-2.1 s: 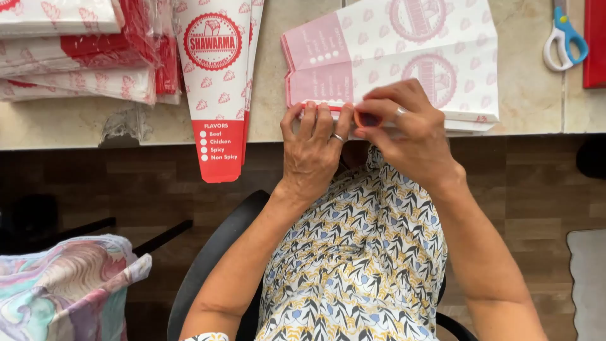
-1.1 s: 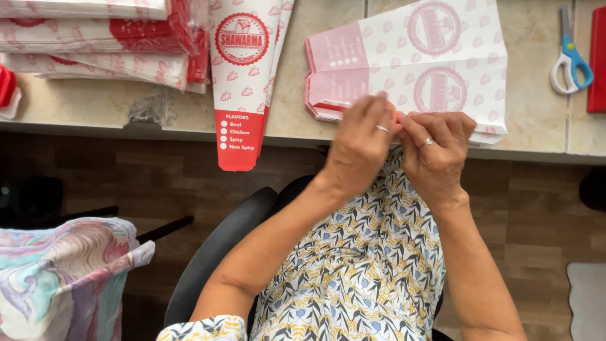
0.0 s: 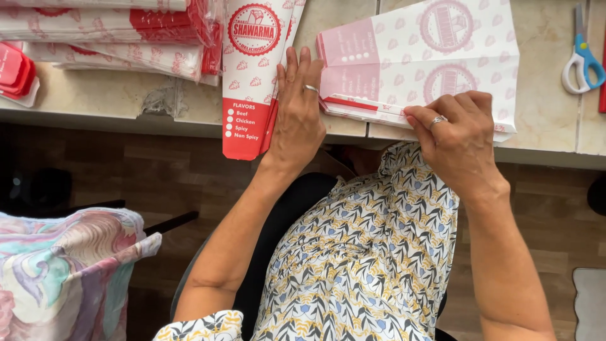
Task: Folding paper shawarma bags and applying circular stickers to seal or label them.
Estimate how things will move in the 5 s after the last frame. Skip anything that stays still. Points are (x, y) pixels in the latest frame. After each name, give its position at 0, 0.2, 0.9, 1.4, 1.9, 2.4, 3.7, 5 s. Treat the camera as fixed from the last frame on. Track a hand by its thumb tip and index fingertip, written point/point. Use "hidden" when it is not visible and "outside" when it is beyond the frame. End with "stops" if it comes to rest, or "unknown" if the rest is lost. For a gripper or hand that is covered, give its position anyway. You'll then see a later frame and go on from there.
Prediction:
red and white shawarma paper bag: (422, 64) (421, 62) (421, 55) (421, 59) (428, 78) (432, 84) (436, 84) (427, 84)
left hand: (294, 106)/(319, 60) (370, 126)/(381, 114) (404, 130)/(396, 100) (402, 129)/(396, 99) (403, 130)/(397, 101) (362, 86)/(365, 91) (359, 80)/(369, 90) (370, 124)/(429, 103)
right hand: (405, 113)/(408, 111) (403, 108)/(411, 111) (428, 31)/(430, 29) (427, 0)/(429, 4) (411, 98)/(415, 100) (409, 103)/(412, 104) (481, 121)/(484, 122) (415, 101)/(428, 91)

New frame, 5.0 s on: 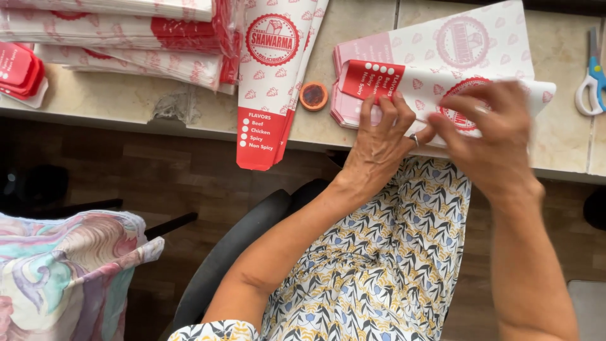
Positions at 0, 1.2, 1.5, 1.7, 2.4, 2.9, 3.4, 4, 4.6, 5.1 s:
small round orange cap: (313, 95) (460, 69) (486, 78) (349, 68) (509, 136) (567, 132) (580, 129) (580, 129) (569, 132) (433, 56)
red and white shawarma paper bag: (440, 97) (442, 96) (446, 99) (453, 99) (451, 97) (454, 98) (451, 98) (452, 96) (441, 88) (436, 91)
left hand: (381, 133)/(442, 115) (375, 131)/(442, 112) (379, 134)/(445, 117) (398, 133)/(445, 117) (392, 122)/(447, 112) (446, 142)/(444, 115) (414, 111)/(434, 101) (415, 115)/(421, 115) (440, 154)/(435, 115) (402, 132)/(456, 119)
right hand: (429, 113)/(443, 104) (449, 80)/(452, 62) (473, 86)/(482, 65) (342, 76)/(336, 62) (498, 142)/(509, 125) (548, 131)/(561, 126) (511, 146)/(516, 146) (516, 140)/(520, 146) (551, 125)/(566, 121) (416, 67)/(417, 53)

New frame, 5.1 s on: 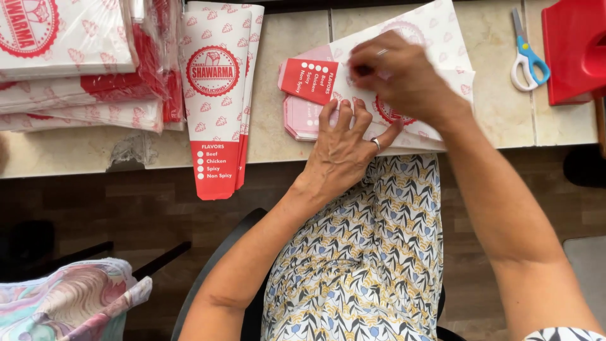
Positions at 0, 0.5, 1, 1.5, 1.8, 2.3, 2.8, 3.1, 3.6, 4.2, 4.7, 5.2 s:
small round orange cap: (362, 68) (520, 63) (452, 71) (321, 62) (304, 66) (497, 98) (500, 103) (499, 103) (500, 101) (501, 100) (507, 99) (507, 99)
red and white shawarma paper bag: (377, 98) (382, 94) (378, 95) (373, 99) (371, 102) (380, 97) (380, 90) (282, 61) (229, 100) (229, 85) stops
red and white shawarma paper bag: (398, 30) (398, 30) (398, 30) (398, 30) (398, 30) (398, 30) (398, 30) (398, 30) (398, 30) (398, 30) (398, 30) (388, 86)
left hand: (356, 139)/(400, 121) (349, 138)/(399, 120) (348, 137)/(396, 120) (354, 140)/(399, 122) (361, 143)/(396, 125) (390, 145)/(394, 123) (380, 100)/(426, 100) (236, 99)/(240, 74) (248, 145)/(212, 119) (247, 133)/(210, 112) (291, 138)/(267, 103) (300, 138)/(293, 81)
right hand: (355, 78)/(352, 65) (507, 69)/(520, 49) (444, 78)/(445, 67) (318, 78)/(315, 67) (299, 78)/(294, 66) (487, 100)/(493, 84) (492, 100)/(497, 89) (490, 97)/(497, 88) (489, 97)/(497, 86) (489, 98)/(505, 81) (458, 162)/(496, 100) (460, 152)/(477, 99)

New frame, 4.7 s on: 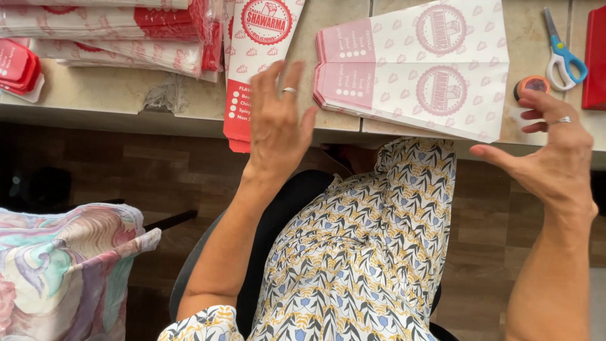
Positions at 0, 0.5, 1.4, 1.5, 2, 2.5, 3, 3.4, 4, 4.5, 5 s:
left hand: (316, 104)/(299, 63) (324, 107)/(326, 47) (339, 109)/(329, 63) (338, 108)/(328, 65) (339, 110)/(328, 69) (336, 112)/(326, 59) (337, 112)/(327, 65) (342, 112)/(329, 74) (345, 109)/(332, 79) stops
right hand: (477, 150)/(526, 89) (480, 142)/(506, 89) (476, 140)/(504, 86) (478, 139)/(506, 88) (421, 121)/(427, 106) (441, 132)/(501, 71) (446, 136)/(499, 73) (446, 138)/(500, 76) (455, 139)/(500, 87) (401, 114)/(408, 109) (403, 112)/(410, 108)

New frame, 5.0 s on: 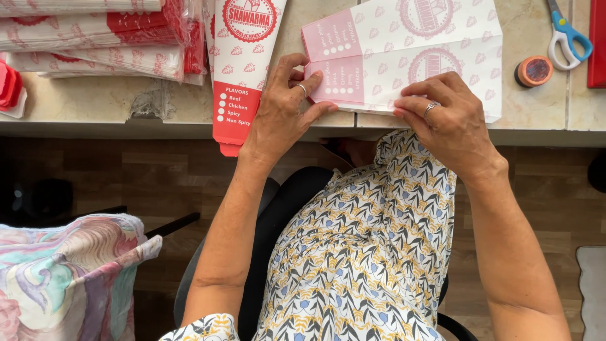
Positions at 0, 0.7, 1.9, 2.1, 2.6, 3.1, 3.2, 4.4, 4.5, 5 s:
left hand: (335, 107)/(319, 78) (334, 101)/(319, 78) (332, 102)/(320, 90) (333, 102)/(320, 90) (330, 94)/(320, 89) (328, 95)/(322, 89) (327, 96)/(322, 88) (326, 95)/(321, 86) (329, 103)/(321, 87) (324, 106)/(317, 93)
right hand: (395, 105)/(401, 101) (399, 97)/(402, 98) (389, 105)/(402, 100) (390, 102)/(401, 101) (388, 101)/(396, 103) (387, 103)/(397, 103) (388, 101)/(397, 103) (364, 98)/(371, 98) (366, 97)/(370, 100) (366, 101)/(368, 102)

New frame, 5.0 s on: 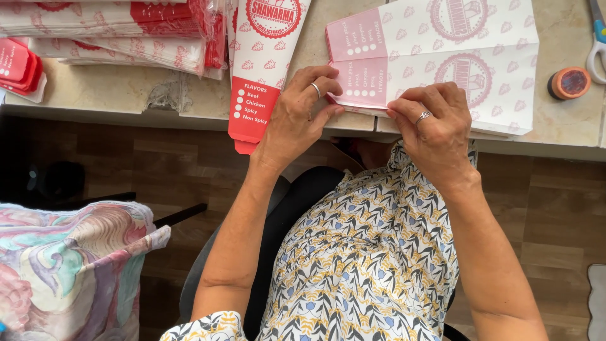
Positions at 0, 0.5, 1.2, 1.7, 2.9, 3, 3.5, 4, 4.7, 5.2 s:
small round orange cap: (569, 83) (569, 83) (569, 83) (569, 83) (569, 83) (569, 83) (569, 83) (569, 83) (569, 83) (585, 77)
left hand: (345, 107)/(339, 94) (345, 96)/(337, 100) (341, 90)/(337, 96) (336, 86)/(326, 71) (387, 161)/(405, 103) (383, 165)/(407, 102) (380, 167)/(414, 104) (378, 168)/(432, 102) (380, 165)/(428, 103) (384, 167)/(428, 105)
right hand: (389, 105)/(391, 106) (391, 103)/(395, 110) (389, 104)/(395, 98) (388, 103)/(396, 100) (423, 109)/(436, 104) (432, 110)/(449, 104) (448, 109)/(458, 103) (475, 112)/(491, 109) (501, 115)/(524, 110) (556, 89)/(588, 67)

